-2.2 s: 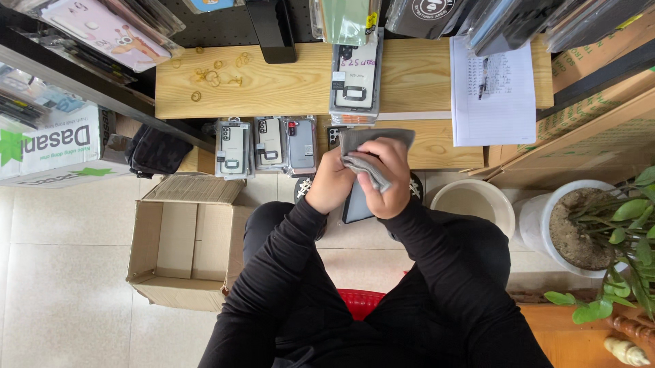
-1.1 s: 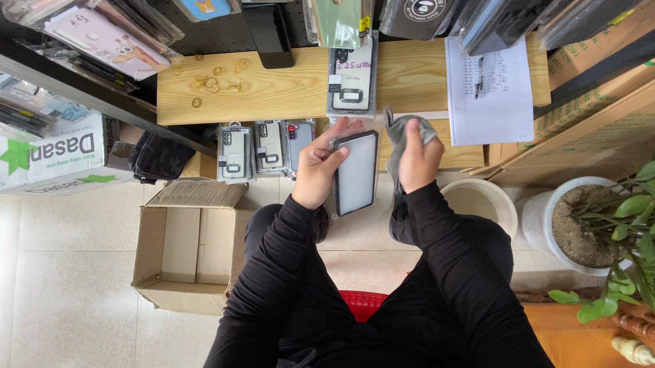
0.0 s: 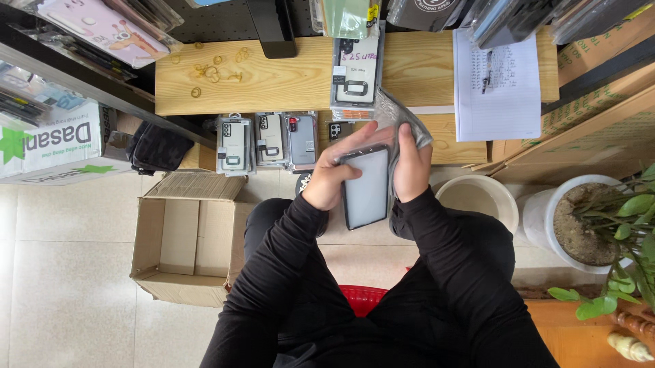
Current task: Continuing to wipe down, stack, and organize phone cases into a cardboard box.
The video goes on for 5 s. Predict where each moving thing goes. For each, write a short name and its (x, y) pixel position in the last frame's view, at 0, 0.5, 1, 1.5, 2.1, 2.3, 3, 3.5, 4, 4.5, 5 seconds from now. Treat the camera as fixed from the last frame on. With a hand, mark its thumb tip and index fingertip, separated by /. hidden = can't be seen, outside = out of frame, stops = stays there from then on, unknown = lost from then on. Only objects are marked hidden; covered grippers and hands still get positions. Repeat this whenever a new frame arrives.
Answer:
gray cleaning cloth: (401, 123) (376, 135) (357, 170) (355, 138) (351, 137) (351, 139) (359, 163) (365, 156) (390, 159) (343, 169) (401, 123)
smoky ring phone case in plastic sleeve: (365, 186) (353, 168) (307, 135) (352, 181) (346, 148) (342, 130) (296, 108) (319, 103) (335, 113) (336, 129) (376, 177)
left hand: (361, 180)/(373, 127) (339, 151)/(338, 108) (269, 120)/(260, 85) (333, 127)/(355, 103) (305, 125)/(348, 114) (322, 122)/(343, 115) (269, 108)/(285, 93) (328, 127)/(331, 133) (334, 129)/(327, 101) (299, 121)/(335, 114) (372, 161)/(386, 149)
right hand: (407, 129)/(394, 124) (374, 141)/(364, 125) (363, 154)/(355, 162) (344, 183)/(330, 143) (342, 177)/(329, 150) (335, 182)/(323, 155) (387, 135)/(390, 146) (382, 152)/(374, 145) (403, 134)/(389, 135) (316, 221)/(304, 185) (376, 151)/(370, 110)

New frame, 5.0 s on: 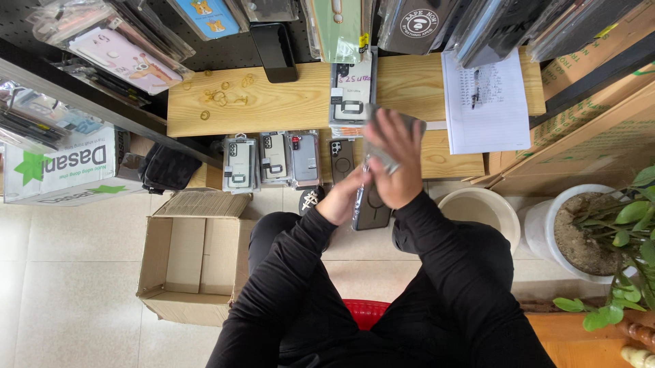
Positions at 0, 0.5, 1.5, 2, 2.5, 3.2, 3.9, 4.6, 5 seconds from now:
gray cleaning cloth: (393, 138) (444, 125) (437, 127) (438, 133) (444, 121) (466, 123) (425, 147) (349, 182) (371, 190)
smoky ring phone case in plastic sleeve: (372, 189) (354, 160) (356, 90) stops
smoky ring phone case in plastic sleeve: (343, 160) (343, 160) (343, 160) (343, 160) (343, 160) (403, 182) (366, 156) (343, 145) (318, 141)
left hand: (369, 175)/(382, 163) (343, 148)/(345, 134) (343, 95)/(321, 81) (359, 181)/(340, 190) (349, 176)/(337, 187) (402, 229)/(389, 205) (368, 186)/(360, 137) (329, 164)/(331, 123) (310, 153)/(299, 121)
right hand: (371, 165)/(365, 127) (479, 110)/(475, 123) (482, 106)/(460, 108) (478, 110)/(460, 113) (480, 95)/(464, 98) (508, 109)/(489, 111) (450, 136)/(448, 147) (333, 218)/(322, 190) (393, 170)/(391, 165)

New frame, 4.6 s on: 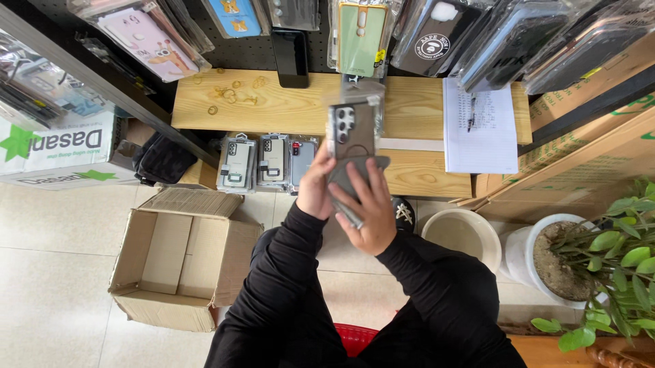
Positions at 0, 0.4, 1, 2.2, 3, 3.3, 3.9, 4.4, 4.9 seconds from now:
gray cleaning cloth: (356, 184) (372, 197) (383, 166) (402, 152) (360, 188) (411, 166) (371, 181) (345, 199) (392, 186)
smoky ring phone case in plastic sleeve: (354, 148) (328, 143) (371, 179) (379, 186) (316, 144) (349, 163) (366, 175) (321, 146) (325, 148)
left hand: (338, 165)/(342, 127) (319, 154)/(310, 123) (357, 190)/(372, 155) (380, 182)/(379, 155) (294, 144)/(289, 121) (334, 159)/(335, 136) (339, 172)/(359, 155) (293, 141)/(302, 126) (324, 156)/(309, 127)
right hand: (338, 218)/(329, 189) (396, 178)/(391, 175) (355, 194)/(360, 156) (402, 167)/(403, 141) (360, 200)/(359, 190) (428, 174)/(420, 165) (351, 214)/(346, 181) (336, 234)/(321, 214) (414, 169)/(406, 171)

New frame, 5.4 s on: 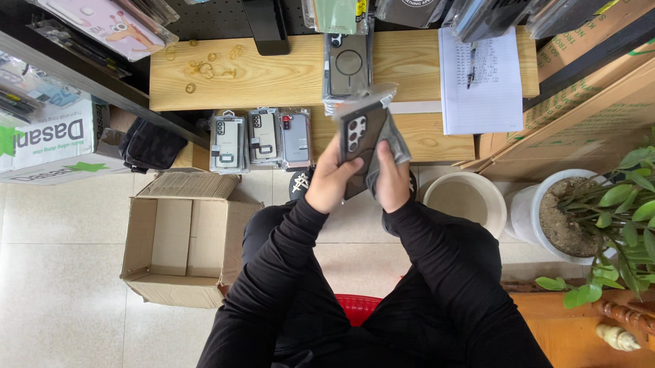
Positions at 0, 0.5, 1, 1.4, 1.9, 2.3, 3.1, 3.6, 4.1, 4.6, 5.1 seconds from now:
gray cleaning cloth: (393, 143) (355, 173) (369, 138) (336, 168) (351, 178) (397, 145) (356, 169) (390, 146) (337, 166) (345, 161) (387, 132)
smoky ring phone case in plastic sleeve: (360, 148) (306, 119) (358, 169) (327, 126) (288, 109) (345, 121) (311, 111) (328, 128) (315, 119) (334, 129) (374, 170)
left hand: (361, 165)/(358, 127) (294, 125)/(277, 98) (347, 144)/(367, 131) (304, 128)/(308, 102) (262, 115)/(259, 97) (350, 141)/(351, 134) (315, 132)/(320, 131) (306, 124)/(313, 113) (275, 111)/(307, 105) (308, 123)/(343, 124) (376, 156)/(387, 141)
right hand: (384, 146)/(386, 129) (367, 150)/(364, 149) (356, 179)/(350, 130) (322, 209)/(310, 177) (372, 160)/(365, 154) (423, 135)/(403, 120) (366, 171)/(377, 153) (396, 162)/(381, 128) (330, 201)/(317, 176) (334, 190)/(325, 162) (381, 152)/(374, 125)

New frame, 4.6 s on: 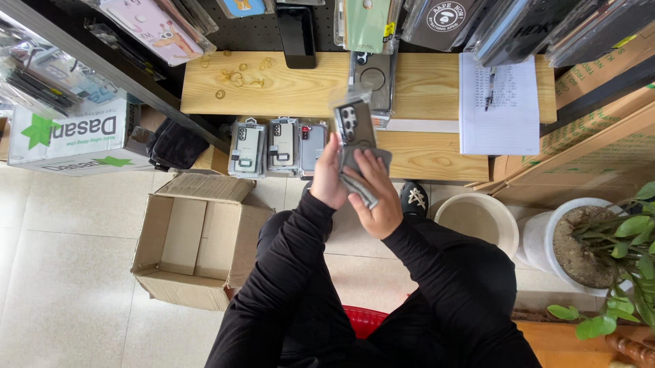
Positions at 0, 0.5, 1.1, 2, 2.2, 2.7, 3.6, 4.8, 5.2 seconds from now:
gray cleaning cloth: (364, 172) (407, 147) (347, 194) (423, 147) (398, 161) (390, 153) (426, 156) (417, 157) (433, 151)
smoky ring phone case in plastic sleeve: (356, 141) (392, 183) (334, 134) (403, 191) (384, 192) (377, 194) (370, 184) (373, 198) (366, 184)
left hand: (331, 134)/(365, 138) (395, 170)/(405, 156) (309, 129)/(323, 110) (404, 185)/(406, 160) (396, 187)/(392, 142) (385, 181)/(391, 163) (377, 174)/(376, 136) (377, 182)/(380, 141) (370, 171)/(371, 132)
right hand: (352, 199)/(345, 172) (401, 165)/(395, 140) (338, 225)/(338, 189) (431, 165)/(423, 131) (407, 181)/(406, 152) (385, 190)/(371, 155) (440, 147)/(434, 152) (426, 167)/(405, 147) (435, 159)/(422, 151)

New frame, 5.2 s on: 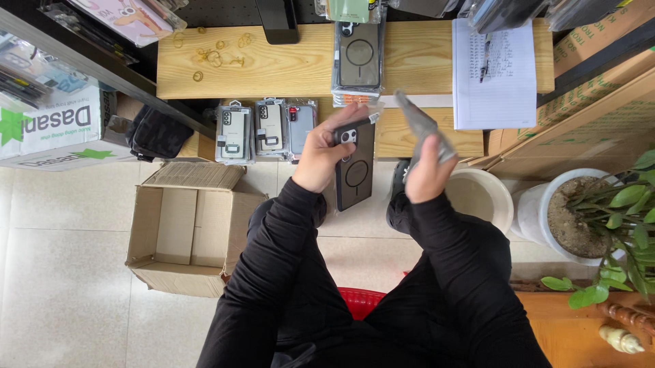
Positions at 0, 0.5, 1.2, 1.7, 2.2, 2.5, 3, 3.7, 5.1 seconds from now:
gray cleaning cloth: (424, 128) (392, 130) (377, 139) (345, 162) (344, 175) (382, 158) (386, 155) (363, 168) (416, 124)
smoky ring phone case in plastic sleeve: (354, 166) (365, 177) (362, 182) (335, 142) (295, 116) (329, 120) (344, 111) (325, 102) (389, 166)
left hand: (359, 152)/(357, 109) (373, 167)/(379, 123) (346, 128)/(367, 124) (294, 107)/(314, 85) (229, 103)/(233, 79) (265, 104)/(272, 79) (351, 131)/(352, 119) (334, 125)/(338, 117) (400, 195)/(407, 160)
right hand: (426, 136)/(412, 128) (390, 137)/(391, 115) (351, 175)/(351, 136) (323, 200)/(317, 167) (343, 183)/(331, 172) (401, 138)/(396, 139) (389, 142)/(384, 132) (383, 134)/(384, 155) (406, 156)/(416, 104)

